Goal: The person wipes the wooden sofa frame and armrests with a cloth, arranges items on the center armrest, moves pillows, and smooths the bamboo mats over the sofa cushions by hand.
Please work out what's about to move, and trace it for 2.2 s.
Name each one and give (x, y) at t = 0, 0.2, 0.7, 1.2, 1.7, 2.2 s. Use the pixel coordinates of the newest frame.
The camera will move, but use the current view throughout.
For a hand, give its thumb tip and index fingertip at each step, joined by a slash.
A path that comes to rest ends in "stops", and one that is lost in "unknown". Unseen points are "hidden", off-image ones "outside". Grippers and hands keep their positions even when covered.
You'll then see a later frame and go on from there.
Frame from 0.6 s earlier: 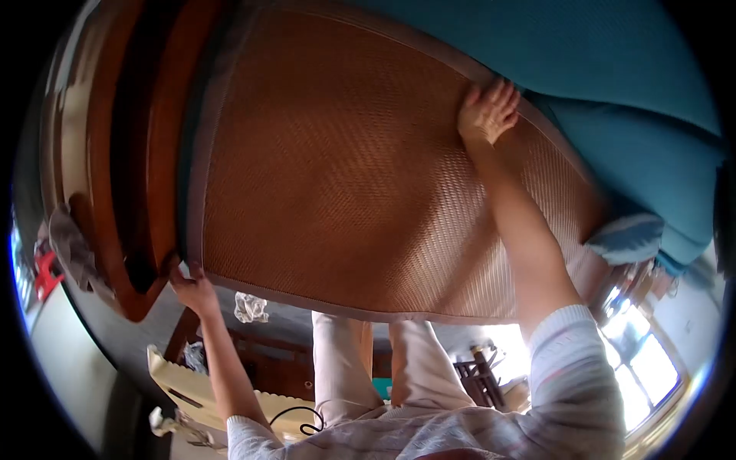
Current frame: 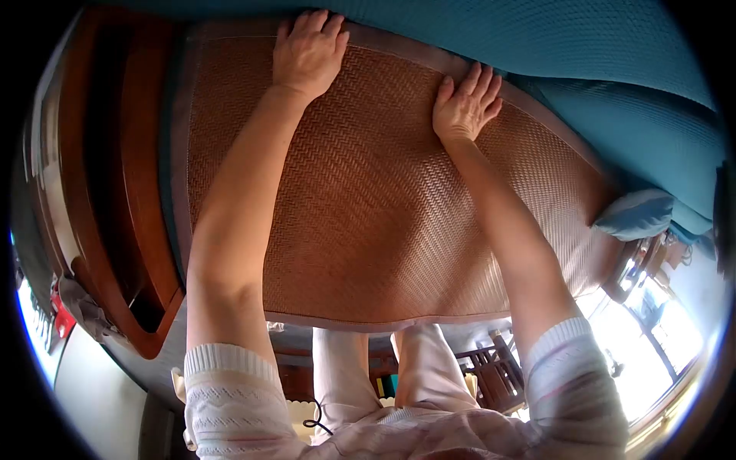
brown woven bamboo mat: (370, 184) (373, 184) (366, 187) (352, 176) (395, 199) (415, 202)
left hand: (343, 34)/(336, 14) (352, 42)/(337, 18) (356, 35)/(335, 16) (262, 31)/(257, 9) (385, 84)/(377, 51) (419, 76)/(412, 37)

